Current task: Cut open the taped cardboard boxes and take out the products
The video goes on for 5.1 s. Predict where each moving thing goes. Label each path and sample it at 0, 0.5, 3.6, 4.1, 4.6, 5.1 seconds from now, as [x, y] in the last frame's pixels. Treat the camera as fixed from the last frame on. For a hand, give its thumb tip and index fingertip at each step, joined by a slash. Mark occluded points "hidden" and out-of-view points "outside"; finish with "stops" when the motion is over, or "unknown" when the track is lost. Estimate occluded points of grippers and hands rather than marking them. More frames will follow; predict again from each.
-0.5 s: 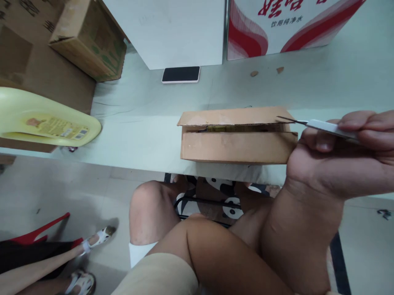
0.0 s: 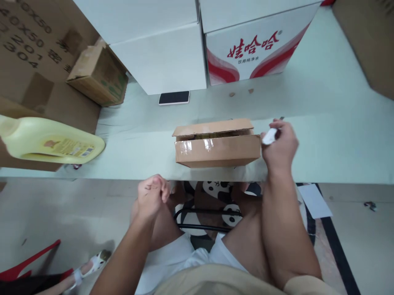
plain narrow cardboard box: [217, 144] [216, 144] [208, 109] [216, 104] stops
white utility knife: [272, 134] hidden [253, 141] stops
yellow snack box: hidden hidden hidden [157, 164] hidden [291, 154]
left hand: [158, 176]/[163, 191] [178, 148]/[177, 144] unknown
right hand: [262, 136]/[266, 127] [245, 143]/[243, 131] [206, 135]/[216, 117] [175, 164]/[192, 147] unknown

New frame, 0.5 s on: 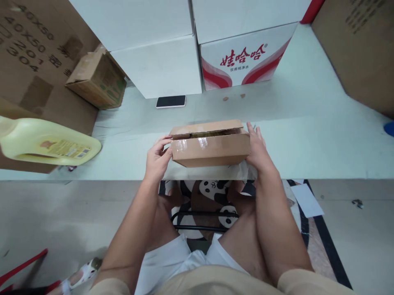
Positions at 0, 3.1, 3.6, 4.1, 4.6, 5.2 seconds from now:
plain narrow cardboard box: [211, 144] [203, 112] [211, 108] stops
yellow snack box: hidden hidden [154, 160] hidden [274, 149] [287, 72]
right hand: [238, 144]/[236, 132] [201, 135]/[210, 119] [171, 160]/[188, 147] [25, 97]/[110, 26] [286, 156]/[298, 155] [301, 78]/[303, 81]

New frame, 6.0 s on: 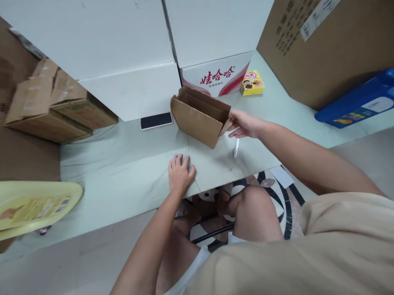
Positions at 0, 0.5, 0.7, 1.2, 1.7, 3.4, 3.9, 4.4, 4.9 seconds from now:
plain narrow cardboard box: [201, 117] [272, 103] [279, 92] [254, 67] [254, 67] [254, 67] [254, 67] hidden hidden
white utility knife: [237, 147] [237, 147] [237, 147] [237, 147] [237, 147] [237, 147] [237, 147] [242, 142] [267, 178]
cardboard box with green print: [83, 102] [83, 102] [83, 102] [83, 102] [83, 102] [83, 107] [127, 168] [175, 185] [198, 174]
left hand: [191, 166]/[188, 157] [191, 165]/[188, 157] [190, 165]/[187, 157] [189, 167]/[186, 159] [192, 168]/[191, 159] [108, 122]/[64, 114] [136, 203]/[108, 174] [160, 206]/[155, 188] [183, 191]/[178, 177]
right hand: [222, 119]/[223, 124] [298, 122]/[298, 115] [305, 106]/[301, 98] [266, 80]/[257, 85] [204, 164]/[199, 156] [199, 165]/[195, 157] [201, 166]/[198, 158] [239, 158]/[238, 150] [273, 190]/[262, 174]

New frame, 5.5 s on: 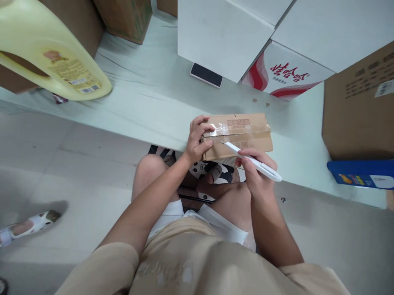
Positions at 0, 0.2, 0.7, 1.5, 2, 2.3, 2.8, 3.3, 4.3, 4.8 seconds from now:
white utility knife: [252, 161] [244, 158] [275, 147] [293, 136] [299, 139] [308, 158] [268, 147] [274, 141] stops
cardboard box with green print: [237, 136] [237, 136] [236, 136] [233, 136] [234, 135] [236, 136] [230, 132] [235, 145] [230, 132] [229, 135]
left hand: [213, 144]/[213, 131] [213, 142]/[214, 131] [212, 143]/[212, 125] [213, 142]/[213, 128] [212, 142]/[213, 129] [211, 142]/[212, 128] [207, 124]/[194, 109] [208, 142]/[202, 159] [215, 132]/[224, 128] [213, 133]/[224, 129]
right hand: [241, 158]/[236, 156] [235, 156]/[231, 152] [264, 144]/[260, 142] [266, 126]/[266, 128] [273, 131]/[276, 129] [300, 143]/[297, 144] [263, 154]/[269, 145] [286, 161]/[268, 172] [243, 147]/[235, 151] [252, 153]/[259, 147]

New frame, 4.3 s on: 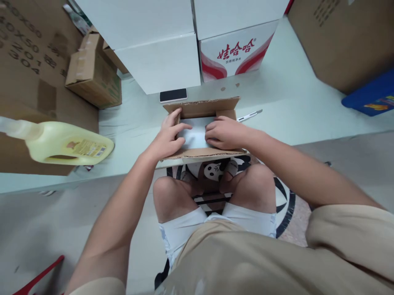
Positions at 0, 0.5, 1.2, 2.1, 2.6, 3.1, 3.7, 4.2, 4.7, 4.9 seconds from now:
cardboard box with green print: [202, 131] [204, 133] [205, 134] [205, 134] [176, 124] [147, 114] stops
light blue product box: [197, 134] [197, 134] [198, 125] [230, 101] [309, 131] [239, 157] [217, 175] outside [236, 65] [243, 106]
left hand: [183, 140]/[190, 132] [179, 141]/[188, 133] [180, 142]/[189, 133] [175, 137]/[175, 130] unknown
right hand: [209, 140]/[208, 145] [227, 139]/[232, 130] [221, 141]/[214, 114] [258, 145]/[269, 88] [324, 156]/[323, 138] [260, 163]/[262, 147] [231, 144]/[231, 134] [245, 16]/[226, 23] [245, 109]/[248, 83] [270, 122]/[259, 116]

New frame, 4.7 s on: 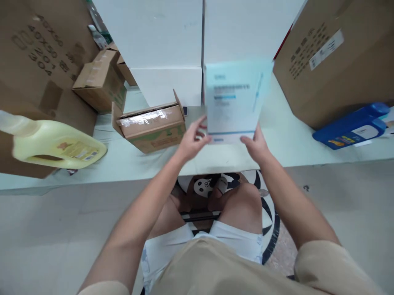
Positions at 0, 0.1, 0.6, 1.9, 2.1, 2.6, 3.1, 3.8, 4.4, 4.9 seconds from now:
cardboard box with green print: [152, 126] [152, 126] [152, 126] [156, 129] [160, 128] [292, 117] [287, 96] [277, 93] stops
light blue product box: [236, 102] [238, 130] [275, 108] [248, 84] [248, 84] [248, 84] [248, 84] hidden hidden hidden
small taped cardboard box: [126, 70] [126, 70] [126, 70] [126, 70] [126, 70] [126, 70] [126, 70] [126, 70] [118, 90] [122, 96]
left hand: [210, 132]/[207, 116] [216, 156]/[216, 143] [203, 159]/[203, 152] [204, 160]/[203, 154] [204, 160]/[203, 154] [204, 160]/[203, 152] [203, 160]/[203, 153] [206, 161]/[204, 155] [135, 105]/[118, 99] [133, 109]/[112, 102]
right hand: [240, 132]/[242, 113] [259, 145]/[250, 139] [290, 112]/[290, 117] [185, 117]/[186, 114] [195, 127]/[197, 128] [325, 144]/[317, 135] [311, 96]/[295, 99] [229, 154]/[230, 146] [217, 157]/[218, 151] [218, 156]/[218, 151]

